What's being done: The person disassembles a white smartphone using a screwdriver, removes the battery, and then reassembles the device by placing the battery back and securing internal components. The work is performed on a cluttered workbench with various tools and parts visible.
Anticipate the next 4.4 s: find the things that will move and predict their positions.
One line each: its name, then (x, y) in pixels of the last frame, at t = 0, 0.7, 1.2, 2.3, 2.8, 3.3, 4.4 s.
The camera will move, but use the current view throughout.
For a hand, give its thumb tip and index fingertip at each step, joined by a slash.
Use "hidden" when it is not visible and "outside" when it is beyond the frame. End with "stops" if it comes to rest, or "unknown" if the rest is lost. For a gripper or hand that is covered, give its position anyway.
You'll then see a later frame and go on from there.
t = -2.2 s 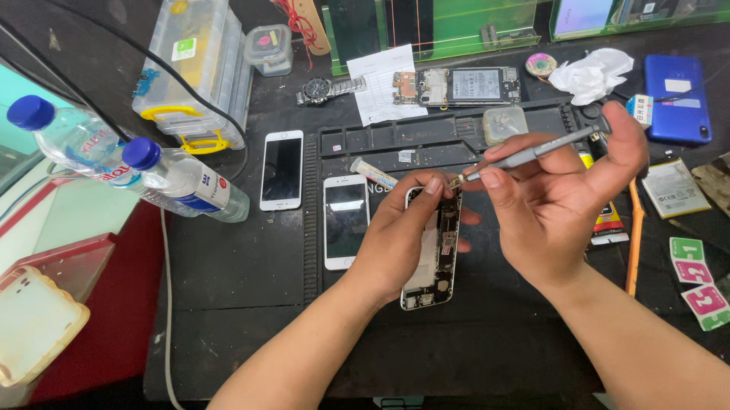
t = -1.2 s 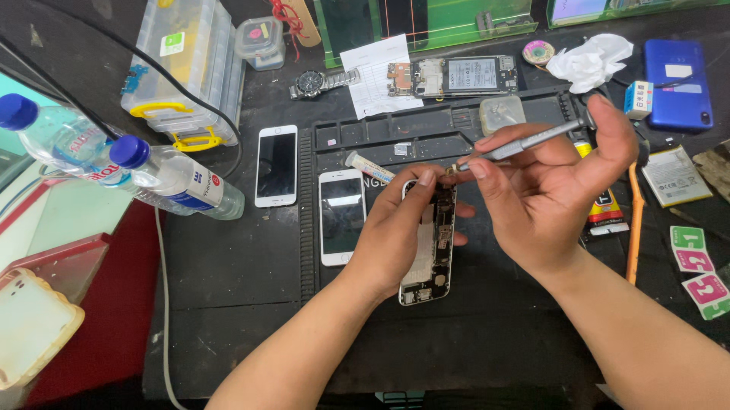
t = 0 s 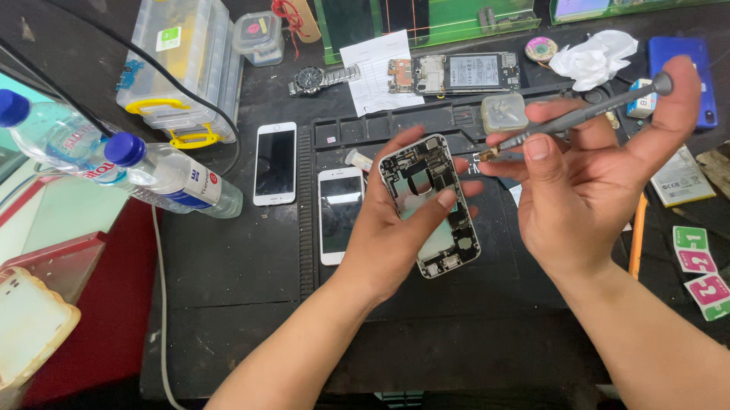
opened white smartphone chassis: (430, 206) (448, 236) (453, 241) stops
gray precision screwdriver: (570, 120) (551, 184) (522, 193) (509, 193) (514, 191) (513, 191) (500, 196)
left hand: (452, 196)/(423, 134) (471, 214)/(458, 160) (477, 219)/(465, 165) (468, 225)/(463, 167) (472, 222)/(466, 168) (472, 221)/(467, 169) (467, 220)/(461, 169)
right hand: (533, 144)/(666, 80) (512, 188)/(647, 171) (489, 196)/(592, 184) (479, 199)/(571, 180) (484, 192)/(582, 181) (484, 191)/(580, 181) (472, 197)/(556, 195)

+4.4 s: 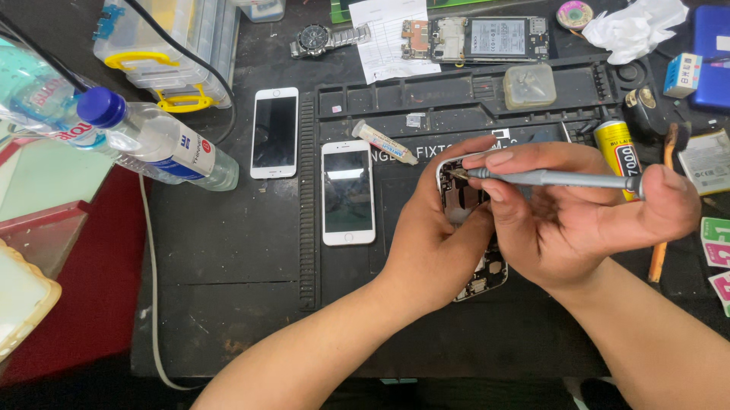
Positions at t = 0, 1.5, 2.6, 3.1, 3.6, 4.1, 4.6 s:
opened white smartphone chassis: (472, 227) (416, 151) (422, 153) (420, 154) (430, 190) (435, 196) (374, 159)
gray precision screwdriver: (545, 179) (491, 159) (498, 164) (502, 160) (573, 90) (582, 80) (579, 66)
left hand: (492, 203)/(488, 145) (412, 170)/(425, 105) (417, 174)/(434, 110) (418, 173)/(432, 108) (458, 165)/(442, 108) (421, 142)/(458, 106) (333, 105)/(371, 55)
right hand: (504, 179)/(632, 180) (509, 168)/(516, 169) (515, 169)/(523, 169) (489, 178)/(511, 143) (574, 96)/(589, 83) (573, 74)/(581, 73) (598, 54)/(591, 44)

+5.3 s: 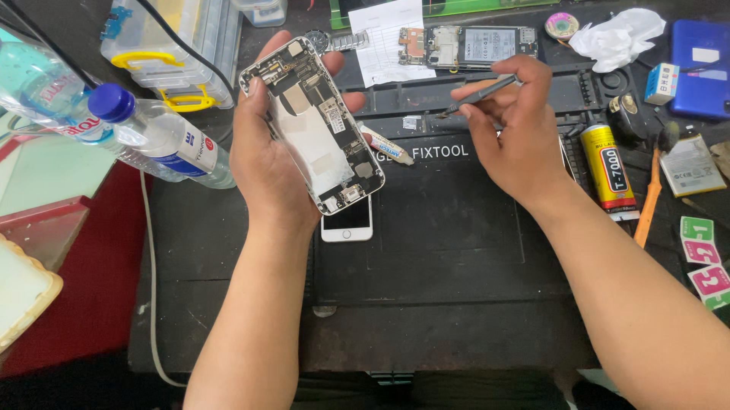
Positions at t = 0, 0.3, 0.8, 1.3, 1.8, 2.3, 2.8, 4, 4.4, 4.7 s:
opened white smartphone chassis: (313, 125) (314, 129) (317, 138) (322, 142) (322, 142) (402, 204) (418, 210) (422, 211) (381, 212) (384, 214)
gray precision screwdriver: (479, 96) (473, 103) (456, 112) (449, 114) (449, 112) (550, 96) (539, 108) (548, 108) (584, 74) (579, 76)
left hand: (259, 86)/(286, 36) (242, 86)/(267, 34) (237, 88)/(278, 63) (250, 86)/(288, 66) (258, 87)/(289, 69) (426, 136)/(444, 125) (449, 148)/(453, 146) (433, 138)/(447, 156) (414, 204)/(425, 194) (416, 206)/(428, 201)
right hand: (470, 110)/(496, 76) (465, 116)/(488, 91) (454, 124)/(470, 100) (448, 125)/(463, 102) (449, 122)/(464, 100) (539, 111)/(605, 48) (528, 123)/(598, 58) (541, 124)/(621, 41) (576, 82)/(650, 24) (570, 81)/(644, 27)

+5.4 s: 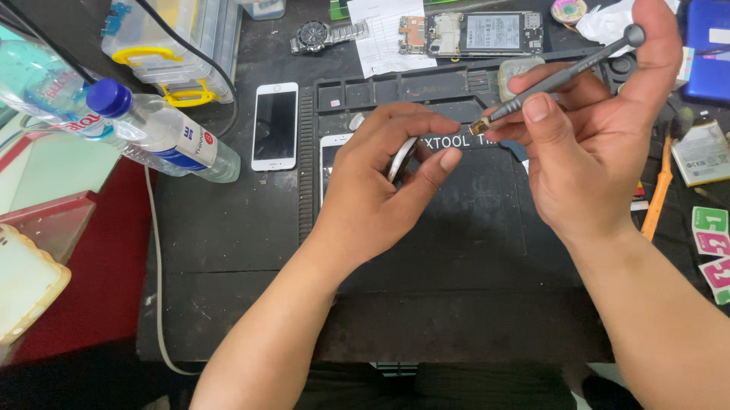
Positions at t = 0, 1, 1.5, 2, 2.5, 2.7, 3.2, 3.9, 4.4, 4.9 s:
opened white smartphone chassis: (401, 166) (412, 161) (412, 163) (411, 161) (405, 165) (412, 204) (413, 204) (420, 204) (427, 208) (408, 174)
gray precision screwdriver: (553, 81) (594, 123) (592, 122) (585, 126) (596, 117) (606, 109) (589, 123) (591, 130) (593, 131) (596, 125)
left hand: (450, 154)/(454, 130) (451, 152)/(453, 144) (449, 151)/(452, 147) (448, 148)/(451, 137) (442, 147)/(447, 129) (361, 128)/(437, 118) (338, 127)/(443, 115) (349, 143)/(451, 103) (422, 201)/(459, 112) (402, 148)/(376, 88)
right hand: (535, 100)/(636, 15) (535, 152)/(673, 87) (542, 144)/(708, 92) (542, 135)/(714, 90) (552, 132)/(717, 82) (579, 120)/(688, 80) (561, 138)/(658, 104) (554, 144)/(676, 114) (553, 144)/(650, 125) (565, 136)/(576, 114)

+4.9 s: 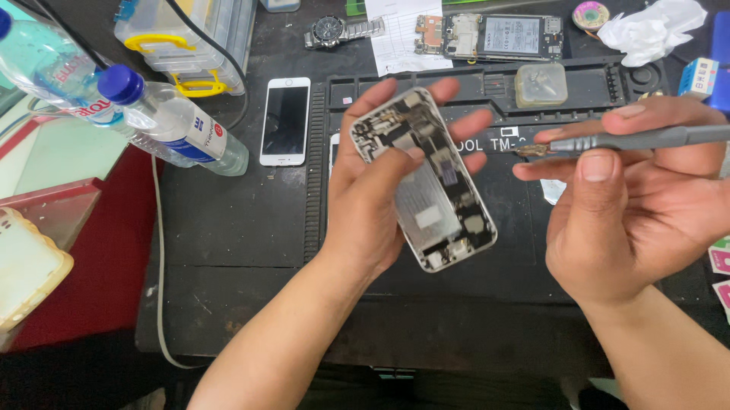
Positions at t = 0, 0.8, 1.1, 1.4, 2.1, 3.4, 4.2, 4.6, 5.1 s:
opened white smartphone chassis: (424, 180) (424, 175) (417, 175) (417, 176) (412, 174) (395, 145) (364, 124) (359, 127) (356, 128)
gray precision screwdriver: (627, 141) (606, 182) (599, 206) (590, 196) (573, 200) (492, 164) (598, 93) (485, 136) (478, 140)
left hand: (420, 154)/(396, 90) (449, 180)/(388, 81) (441, 177)/(378, 89) (443, 180)/(386, 95) (437, 181)/(392, 101) (403, 148)/(403, 92) (384, 119)/(351, 75) (380, 125)/(316, 62) (376, 125)/(360, 76)
right hand: (595, 151)/(605, 128) (572, 179)/(683, 172) (528, 197)/(542, 181) (526, 188)/(539, 175) (523, 189)/(565, 169) (493, 165)/(509, 165) (576, 105)/(608, 84) (480, 165)/(518, 64) (468, 170)/(490, 83)

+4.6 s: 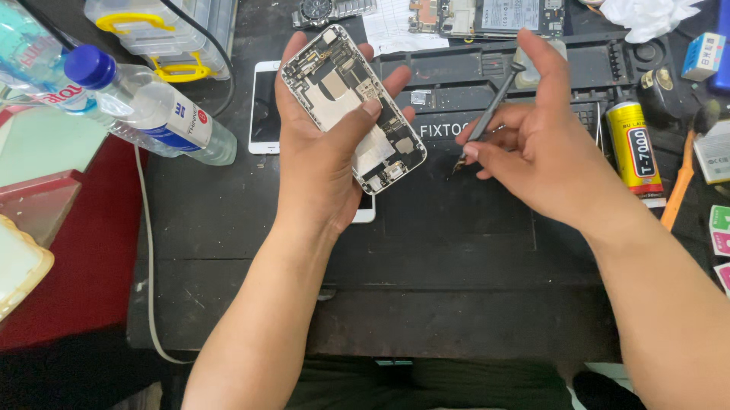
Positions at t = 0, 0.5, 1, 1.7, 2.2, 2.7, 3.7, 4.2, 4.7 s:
opened white smartphone chassis: (352, 109) (350, 110) (430, 182) (437, 184) (446, 186) (448, 187) (446, 185) (435, 170) (439, 176)
gray precision screwdriver: (486, 117) (480, 121) (565, 78) (566, 82) (571, 99) (578, 103) (567, 102) (603, 69) (605, 63)
left hand: (375, 106)/(305, 39) (371, 107)/(353, 52) (446, 130)/(470, 154) (455, 136)/(474, 154) (450, 128)/(466, 152) (451, 125)/(460, 158) (450, 126)/(466, 145) (438, 155)/(430, 79) (444, 150)/(442, 90)
right hand: (481, 149)/(521, 39) (469, 154)/(492, 60) (522, 118)/(635, 1) (519, 123)/(639, 6) (513, 124)/(676, 32) (516, 119)/(685, 45) (509, 119)/(673, 42) (561, 90)/(709, 7) (581, 85)/outside

